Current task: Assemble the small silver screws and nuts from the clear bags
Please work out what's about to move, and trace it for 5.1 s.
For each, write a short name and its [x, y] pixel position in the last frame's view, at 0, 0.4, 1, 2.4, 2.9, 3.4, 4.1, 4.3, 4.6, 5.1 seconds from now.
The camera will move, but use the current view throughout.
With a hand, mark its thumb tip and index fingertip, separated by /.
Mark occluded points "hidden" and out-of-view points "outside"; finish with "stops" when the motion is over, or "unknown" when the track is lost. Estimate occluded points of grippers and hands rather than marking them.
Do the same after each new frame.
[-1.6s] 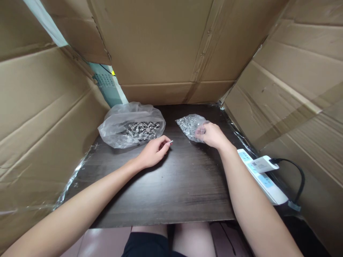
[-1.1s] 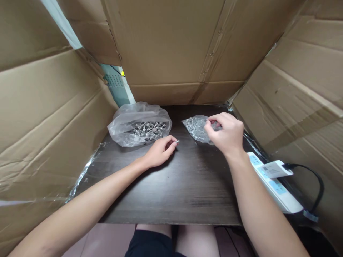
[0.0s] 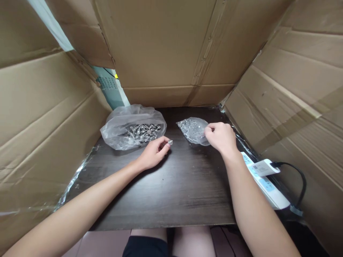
left hand: [171, 145]/[170, 146] [172, 145]/[171, 147] [171, 146]/[171, 148] [167, 142]/[167, 144] [166, 142]/[166, 143] [166, 143]/[167, 143] [167, 144]/[168, 144] [167, 144]/[168, 141] stops
right hand: [208, 130]/[203, 133] [205, 134]/[201, 135] [196, 135]/[198, 134] [169, 140]/[168, 141] [170, 142]/[167, 139] [170, 142]/[166, 140] [170, 138]/[173, 147] [170, 139]/[172, 146] [170, 140]/[170, 145] [172, 137]/[172, 147]

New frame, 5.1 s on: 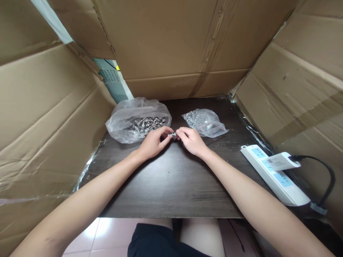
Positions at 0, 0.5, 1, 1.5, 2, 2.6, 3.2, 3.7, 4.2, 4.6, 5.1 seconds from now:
right hand: [176, 130]/[177, 140] [175, 135]/[175, 136] [172, 137]/[175, 139] [173, 136]/[175, 140] [172, 137]/[174, 140] [173, 134]/[180, 143] [177, 134]/[178, 137] [175, 130]/[179, 143] [175, 136]/[174, 137] [177, 130]/[178, 138] [175, 134]/[176, 142]

